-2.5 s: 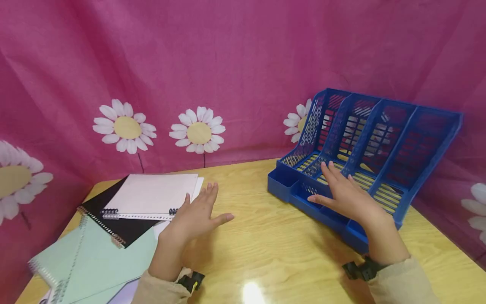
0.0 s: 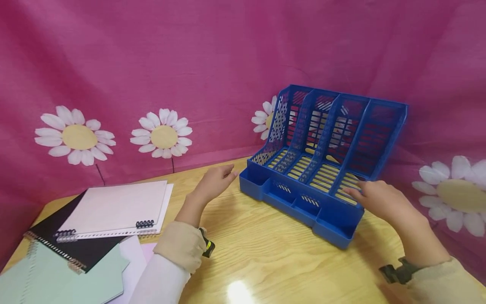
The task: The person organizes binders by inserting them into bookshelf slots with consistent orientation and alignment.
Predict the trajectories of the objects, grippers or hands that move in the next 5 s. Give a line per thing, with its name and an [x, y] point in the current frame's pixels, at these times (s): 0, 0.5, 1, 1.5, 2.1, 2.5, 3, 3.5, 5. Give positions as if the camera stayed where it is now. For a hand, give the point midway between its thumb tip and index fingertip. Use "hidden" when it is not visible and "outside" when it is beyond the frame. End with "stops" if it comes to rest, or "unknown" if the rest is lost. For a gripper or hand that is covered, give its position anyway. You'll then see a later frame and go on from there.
blue plastic file rack: [319, 158] [319, 158] [319, 158] [321, 157] [320, 155] [318, 155] [310, 157] [301, 160] [271, 163]
left hand: [241, 167] [242, 167] [253, 163] [256, 161] [254, 162] [252, 165] [247, 174] [240, 182] [222, 198]
right hand: [349, 192] [355, 197] [366, 198] [363, 207] [362, 210] [364, 210] [359, 203] [358, 202] [337, 193]

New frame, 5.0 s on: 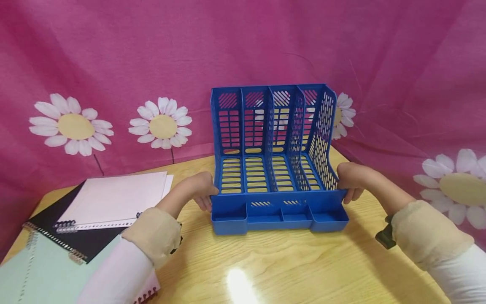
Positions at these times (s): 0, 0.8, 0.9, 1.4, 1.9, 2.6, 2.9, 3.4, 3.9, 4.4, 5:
blue plastic file rack: [273, 159] [256, 160] [255, 161] [253, 163] stops
left hand: [221, 194] [205, 202] [205, 202] [203, 204] stops
right hand: [338, 187] [322, 185] stops

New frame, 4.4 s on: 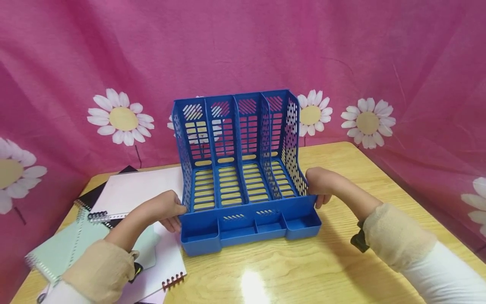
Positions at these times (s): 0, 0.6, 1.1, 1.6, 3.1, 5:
left hand: [190, 212] [190, 212] [190, 212] [183, 211] [95, 205] [102, 210]

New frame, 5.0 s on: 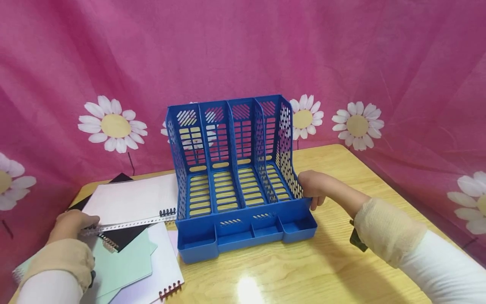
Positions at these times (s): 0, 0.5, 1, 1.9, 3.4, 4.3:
pale pink notebook with black rings: [131, 201] [132, 188] [132, 172] [132, 177] hidden [195, 131]

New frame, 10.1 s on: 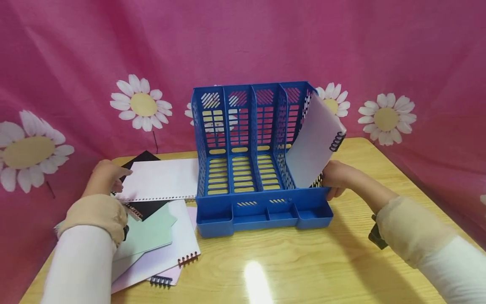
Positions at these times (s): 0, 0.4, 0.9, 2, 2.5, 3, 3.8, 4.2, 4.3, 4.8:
pale pink notebook with clear rings: [159, 180] [159, 180] [159, 179] [157, 176] [159, 168] [159, 167] [175, 144] [183, 142] [181, 142] [171, 138]
left hand: [134, 173] [123, 184] [131, 196] [138, 185] [165, 177] [173, 178] [182, 169] [192, 173] [192, 172] [178, 167]

